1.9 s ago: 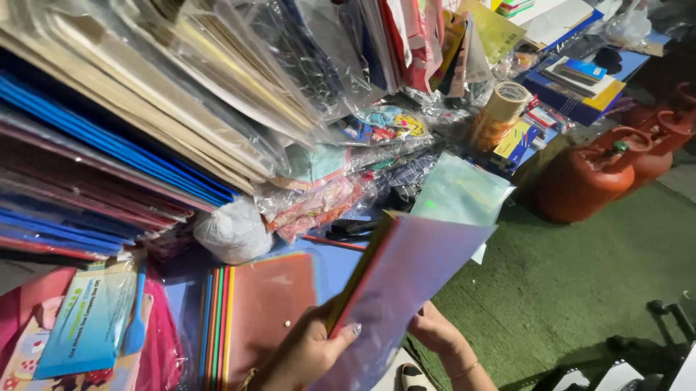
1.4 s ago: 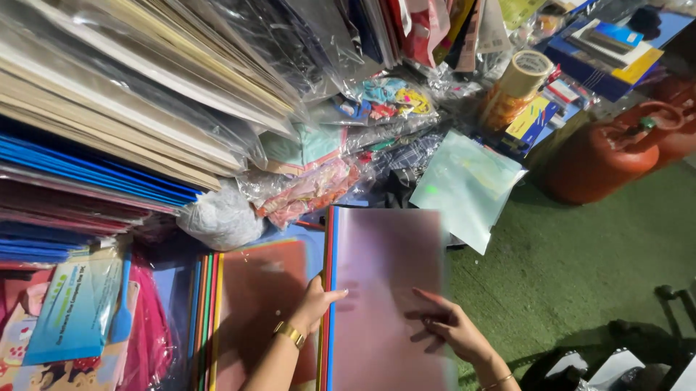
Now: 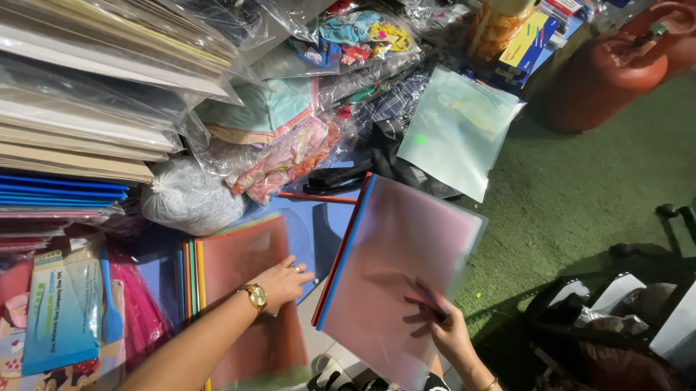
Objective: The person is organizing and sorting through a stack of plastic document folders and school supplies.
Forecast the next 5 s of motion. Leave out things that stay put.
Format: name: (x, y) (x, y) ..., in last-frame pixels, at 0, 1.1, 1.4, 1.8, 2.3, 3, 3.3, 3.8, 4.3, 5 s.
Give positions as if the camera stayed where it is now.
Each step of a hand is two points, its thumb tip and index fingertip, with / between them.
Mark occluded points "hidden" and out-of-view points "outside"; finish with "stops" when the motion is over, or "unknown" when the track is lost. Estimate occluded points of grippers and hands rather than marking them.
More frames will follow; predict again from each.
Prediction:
bunch of translucent pink slide folders: (397, 277) (315, 306) (316, 304) (314, 303) (290, 302) (295, 302) (290, 318) (287, 318) (300, 322) (282, 322)
clear plastic pack of colorful folders: (241, 302) (230, 324) (231, 324) (223, 327) (209, 326) (200, 338) (201, 338) (205, 334) (206, 341) (207, 341)
left hand: (276, 307)/(291, 295) (260, 310)/(256, 313) (260, 316)/(255, 320) (278, 319)/(261, 312) (249, 309)/(241, 279) (241, 360)/(240, 307) (242, 356)/(239, 307) (250, 356)/(247, 306) (253, 346)/(250, 305) (254, 340)/(255, 309)
right hand: (424, 310)/(419, 280) (349, 309)/(320, 284) (348, 306)/(321, 283) (336, 311)/(320, 276) (309, 283)/(290, 288) (278, 225)/(258, 245) (261, 270)/(253, 266) (257, 274)/(253, 271) (286, 271)/(279, 265) (349, 244)/(304, 269)

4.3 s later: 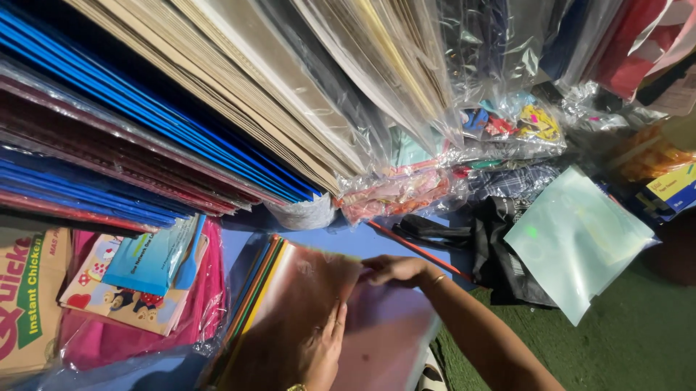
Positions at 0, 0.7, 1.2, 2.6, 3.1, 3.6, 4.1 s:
clear plastic pack of colorful folders: (288, 318) (287, 319) (292, 325) (312, 334) stops
left hand: (328, 342)/(339, 302) (329, 336)/(339, 308) (332, 336)/(333, 307) (365, 360)/(341, 317) (335, 346)/(345, 318) (337, 338)/(337, 307) (337, 347)/(348, 300)
right hand: (372, 282)/(366, 273) (454, 282)/(398, 289) outside/(374, 360) (358, 366)/(352, 354) (359, 375)/(358, 353) (362, 368)/(360, 333) (359, 356)/(379, 331)

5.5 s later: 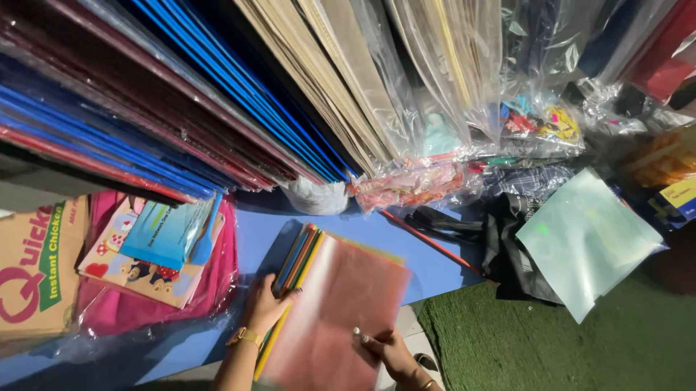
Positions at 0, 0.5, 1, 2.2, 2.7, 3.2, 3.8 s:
clear plastic pack of colorful folders: (332, 313) (337, 315) (334, 308) (310, 301) (313, 303) (315, 303) (328, 298)
red slide binder bar: (430, 241) (430, 241) (430, 241) (412, 251) (417, 307) (310, 285) (292, 303)
left hand: (295, 289)/(267, 267) (301, 294)/(292, 279) (307, 296)/(274, 265) (332, 310)/(324, 287) (332, 310)/(323, 286) (335, 350)/(319, 319) (342, 368)/(340, 337)
right hand: (363, 336)/(359, 335) (376, 343)/(372, 334) (363, 315)/(360, 328) (418, 267)/(427, 256) (453, 341)/(447, 333) (328, 334)/(327, 331) (297, 323)/(293, 324)

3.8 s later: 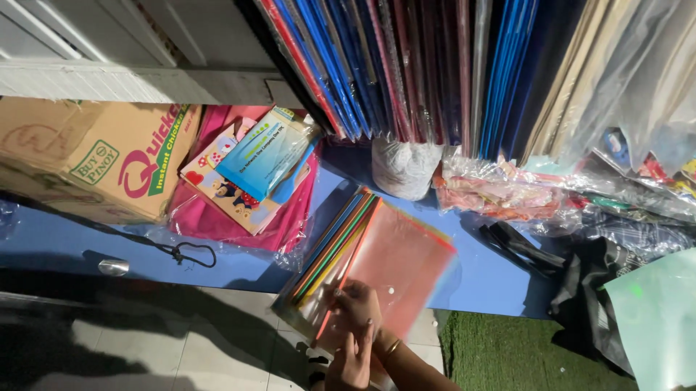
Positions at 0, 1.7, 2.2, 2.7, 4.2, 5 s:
red slide binder bar: (348, 269) (347, 250) hidden hidden hidden hidden
pale green plastic folder cover: (656, 320) (656, 320) (656, 320) (656, 320) (375, 300) (362, 284)
right hand: (335, 290)/(331, 289) (334, 270)/(331, 271) (359, 347)/(353, 311) (658, 382)/outside (404, 363)/(413, 341) (352, 330)/(377, 300)

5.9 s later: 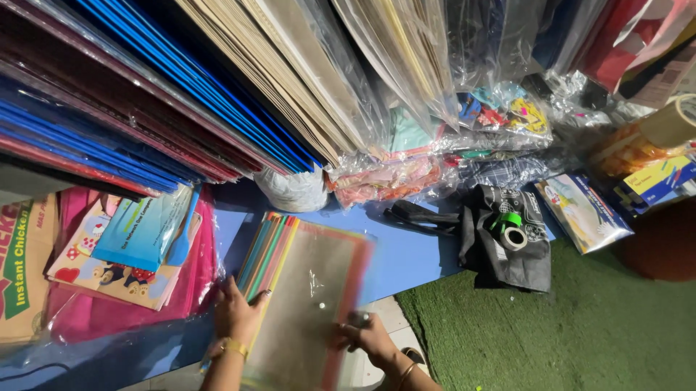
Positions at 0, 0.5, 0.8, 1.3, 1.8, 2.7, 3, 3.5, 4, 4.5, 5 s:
clear plastic pack of colorful folders: (301, 304) (340, 293) (313, 271) (336, 260) (349, 258) (356, 287) (334, 274) (337, 280) (344, 275) (351, 262) (344, 280)
left hand: (266, 293)/(227, 276) (332, 306)/(331, 294) (318, 282)/(319, 271) (252, 268)/(233, 254) (255, 253)/(247, 240) (296, 333)/(293, 320) (318, 282)/(324, 281) (316, 264)/(311, 292) (310, 255)/(312, 276) (329, 269)/(334, 258) (317, 267)/(317, 266)
right hand: (340, 326)/(337, 324) (380, 307)/(383, 305) (371, 247)/(381, 231) (356, 214)/(365, 207) (378, 200)/(373, 198) (379, 212)/(378, 210) (366, 217)/(360, 216) (373, 233)/(366, 234) (375, 231)/(371, 232) (386, 208)/(381, 209) (381, 221)/(384, 221)

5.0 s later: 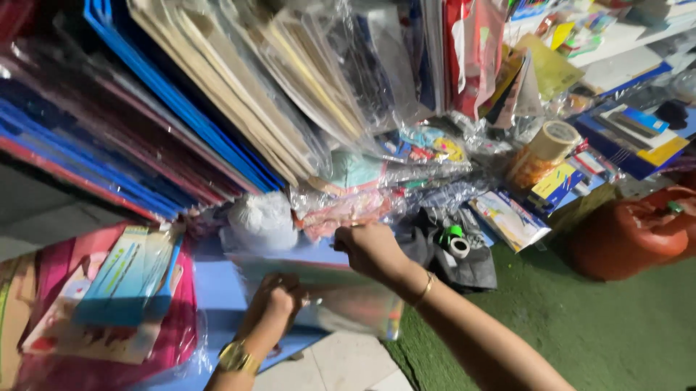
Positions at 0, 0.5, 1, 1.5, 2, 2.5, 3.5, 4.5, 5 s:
clear plastic pack of colorful folders: (319, 291) (321, 337) (334, 327) (332, 331) (327, 333) (333, 337) (324, 276) (326, 332) (339, 335)
left hand: (297, 285)/(297, 284) (328, 308)/(326, 306) (356, 310)/(359, 307) (342, 314)/(338, 297) (301, 346)/(267, 352) (305, 354)/(286, 337) (301, 302)/(287, 292) (303, 361)/(272, 364) (377, 312)/(383, 297)
right hand: (342, 239)/(344, 238) (389, 326)/(388, 325) (381, 318)/(384, 296) (377, 307)/(373, 288) (371, 319)/(369, 290) (369, 333)/(380, 328) (363, 276)/(365, 270) (379, 305)/(381, 287) (401, 314)/(405, 315)

